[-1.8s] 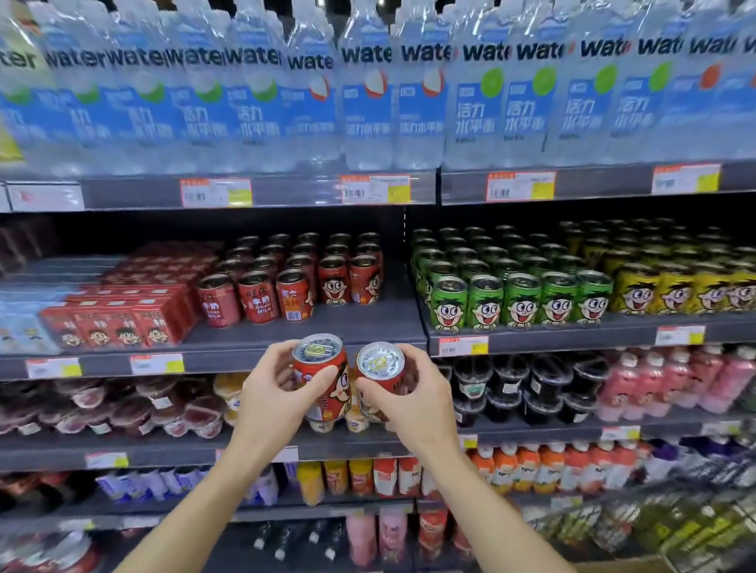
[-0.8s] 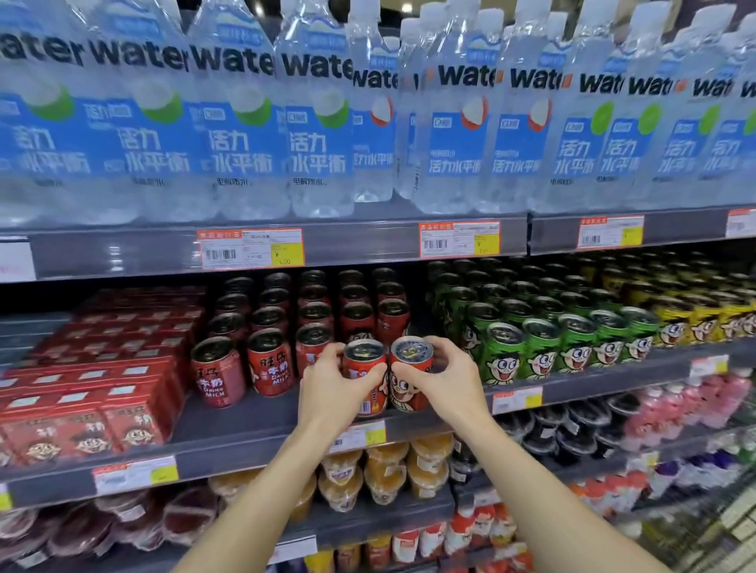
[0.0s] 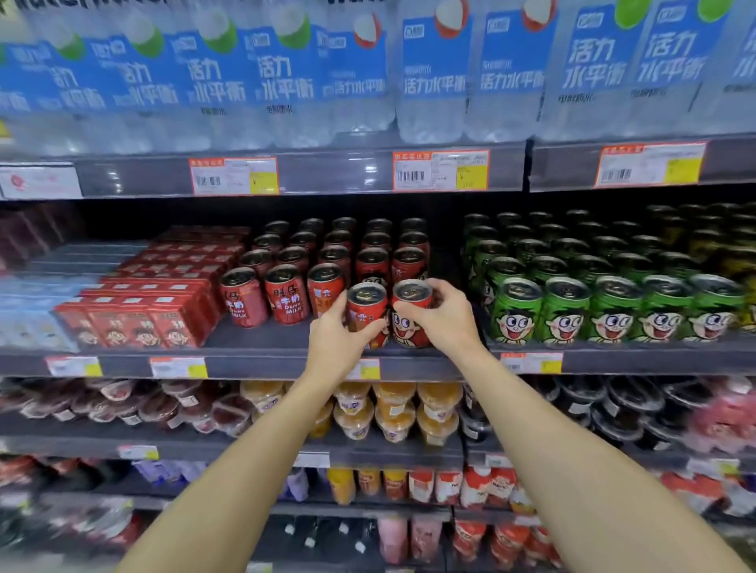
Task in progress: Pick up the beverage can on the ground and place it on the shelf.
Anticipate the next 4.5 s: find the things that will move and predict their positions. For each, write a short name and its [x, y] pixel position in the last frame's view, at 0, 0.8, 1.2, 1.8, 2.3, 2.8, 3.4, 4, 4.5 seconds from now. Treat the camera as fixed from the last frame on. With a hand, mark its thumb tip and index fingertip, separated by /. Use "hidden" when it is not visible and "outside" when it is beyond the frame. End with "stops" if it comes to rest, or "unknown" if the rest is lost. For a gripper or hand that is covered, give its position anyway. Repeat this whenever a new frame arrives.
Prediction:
red beverage can: [367, 314] [368, 291] stops
red beverage can: [412, 312] [410, 316] [409, 317] [410, 316] [410, 317] [409, 307] [408, 291] stops
left hand: [386, 319]/[368, 295] [381, 300]/[349, 282] [381, 296]/[349, 278] [384, 315]/[352, 286] [374, 342]/[361, 349] [373, 344]/[360, 346] stops
right hand: [395, 303]/[417, 284] [396, 312]/[417, 285] [397, 313]/[418, 286] [397, 314]/[420, 285] [398, 317]/[428, 288] [401, 309]/[429, 286] [402, 294]/[428, 276] [393, 300]/[424, 290] [397, 354]/[409, 337]

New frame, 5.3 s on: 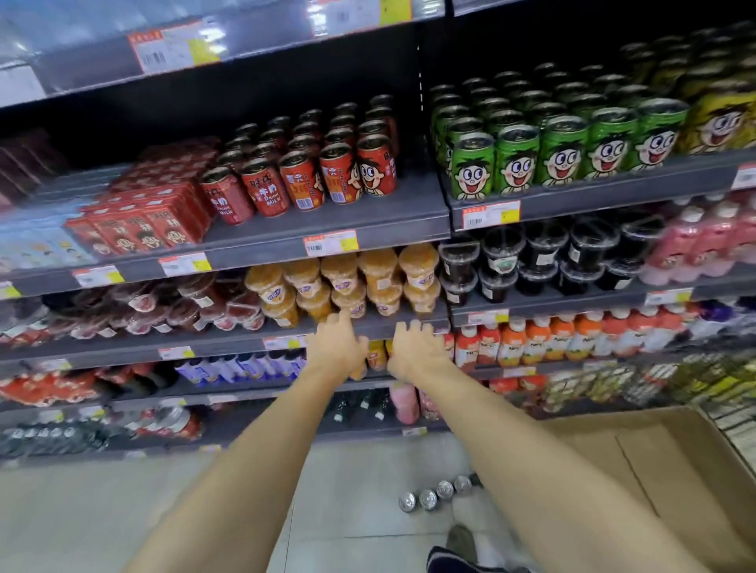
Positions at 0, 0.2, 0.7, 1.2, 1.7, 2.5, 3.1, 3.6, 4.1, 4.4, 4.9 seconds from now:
red beverage can: [408, 502] [408, 502] [408, 502] [408, 502] [408, 502] [408, 502] [408, 502] [399, 506] [366, 475] [333, 436] [244, 388]
pinkish-red beverage can: [428, 500] [428, 500] [428, 500] [428, 500] [428, 500] [428, 500] [428, 500] [419, 499] [392, 461] [377, 425] [315, 353]
left hand: [360, 335]/[344, 317] [357, 420]/[345, 410] outside outside [395, 560]/[384, 551] [405, 528]/[400, 521] [410, 518]/[406, 488] [408, 511]/[396, 505] [381, 480]/[364, 465] [354, 446]/[334, 427] [259, 384]/[231, 362]
right hand: [391, 364]/[405, 330] [406, 427]/[414, 407] outside outside [456, 570]/[456, 546] [438, 537]/[442, 522] [437, 510]/[430, 489] [415, 510]/[423, 494] [387, 474]/[394, 445] [367, 441]/[376, 411] [292, 370]/[315, 326]

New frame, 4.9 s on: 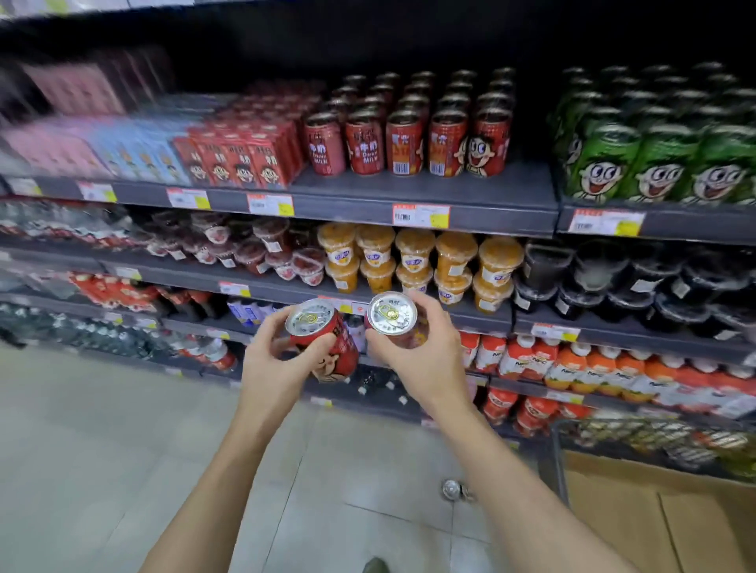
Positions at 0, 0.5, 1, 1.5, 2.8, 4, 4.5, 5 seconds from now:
red beverage can: [321, 339] [271, 243] [251, 157] [288, 156] [313, 154] [321, 152] stops
pinkish-red beverage can: [395, 324] [340, 250] [316, 176] [338, 169] [347, 157] stops
left hand: [337, 339]/[312, 311] [288, 234]/[264, 201] [265, 149]/[250, 119] [300, 145]/[287, 125] [329, 156]/[303, 133] [327, 179]/[300, 143] [318, 207]/[312, 200] [319, 215]/[315, 196]
right hand: [369, 334]/[400, 297] [309, 241]/[351, 209] [293, 153]/[327, 146] [314, 145]/[364, 136] [328, 135]/[356, 132] [333, 135]/[353, 132] [333, 134]/[371, 126] [333, 132]/[376, 128]

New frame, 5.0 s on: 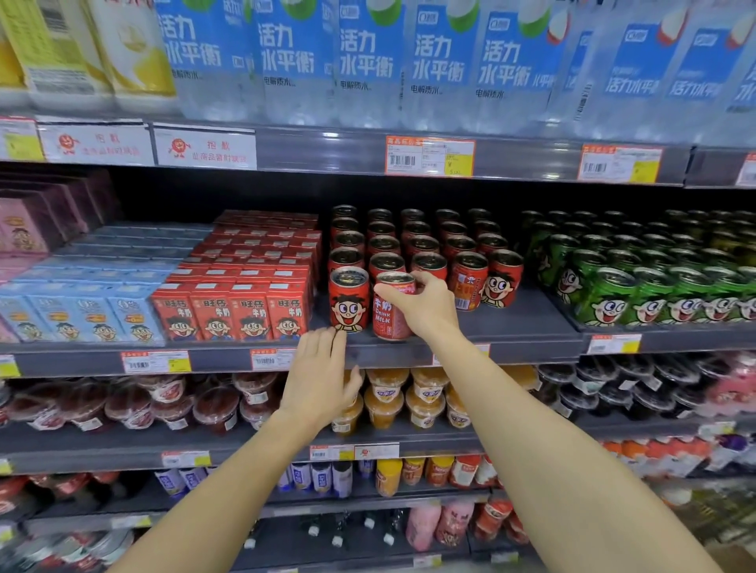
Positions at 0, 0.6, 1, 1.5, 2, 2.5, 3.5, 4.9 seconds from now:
left hand: [355, 367]/[338, 341] [355, 364]/[338, 342] [356, 368]/[338, 345] [345, 382]/[337, 345] [352, 379]/[335, 330] [504, 467]/[491, 429] outside outside
right hand: [378, 281]/[408, 270] [375, 284]/[407, 271] [372, 297]/[409, 273] [385, 330]/[412, 321] [407, 375]/[423, 328] [557, 489]/[565, 452] outside outside

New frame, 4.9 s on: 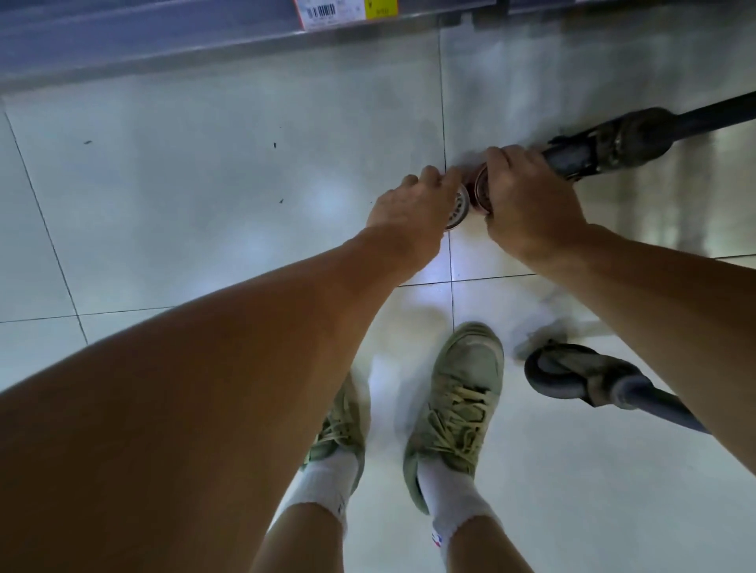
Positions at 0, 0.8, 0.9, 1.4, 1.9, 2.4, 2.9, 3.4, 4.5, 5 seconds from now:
red beverage can: [454, 204] [323, 294] [226, 344] hidden hidden hidden hidden hidden hidden hidden
pinkish-red beverage can: [482, 189] [450, 292] [468, 358] hidden hidden hidden hidden hidden hidden hidden
left hand: [427, 225]/[449, 168] [287, 390]/[280, 214] unknown
right hand: [507, 213]/[497, 170] [461, 387]/[467, 230] [449, 556]/[503, 260] unknown

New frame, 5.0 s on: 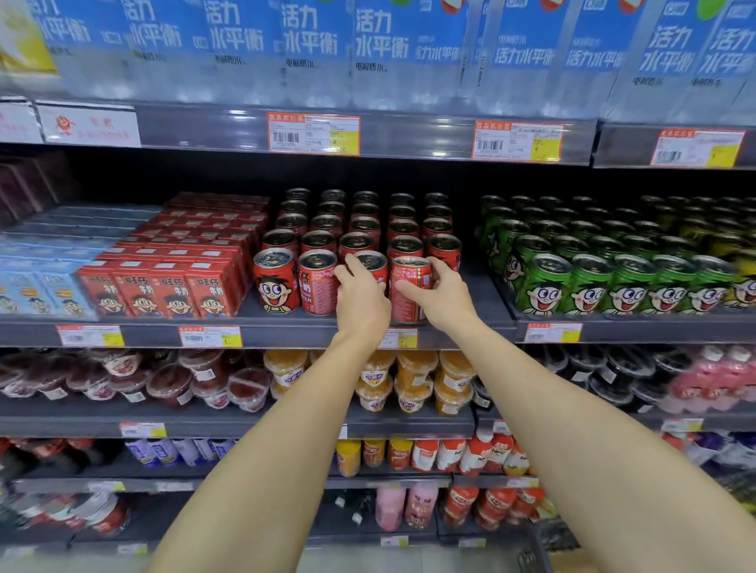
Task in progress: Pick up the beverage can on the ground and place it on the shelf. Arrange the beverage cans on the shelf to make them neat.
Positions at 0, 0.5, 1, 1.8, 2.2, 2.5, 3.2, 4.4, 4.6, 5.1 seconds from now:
left hand: [380, 284]/[345, 254] [380, 282]/[344, 246] [375, 322]/[354, 288] [375, 353]/[354, 319] [376, 348]/[354, 319] [378, 346]/[355, 318] [384, 351]/[359, 306] [371, 343]/[362, 314] [375, 341]/[363, 326] [352, 369]/[338, 367]
right hand: [397, 280]/[422, 256] [397, 279]/[425, 254] [398, 280]/[426, 255] [394, 287]/[423, 257] [392, 291]/[422, 259] [392, 289]/[423, 257] [388, 301]/[423, 294] [413, 347]/[422, 318] [419, 349]/[425, 325] [398, 373]/[404, 356]

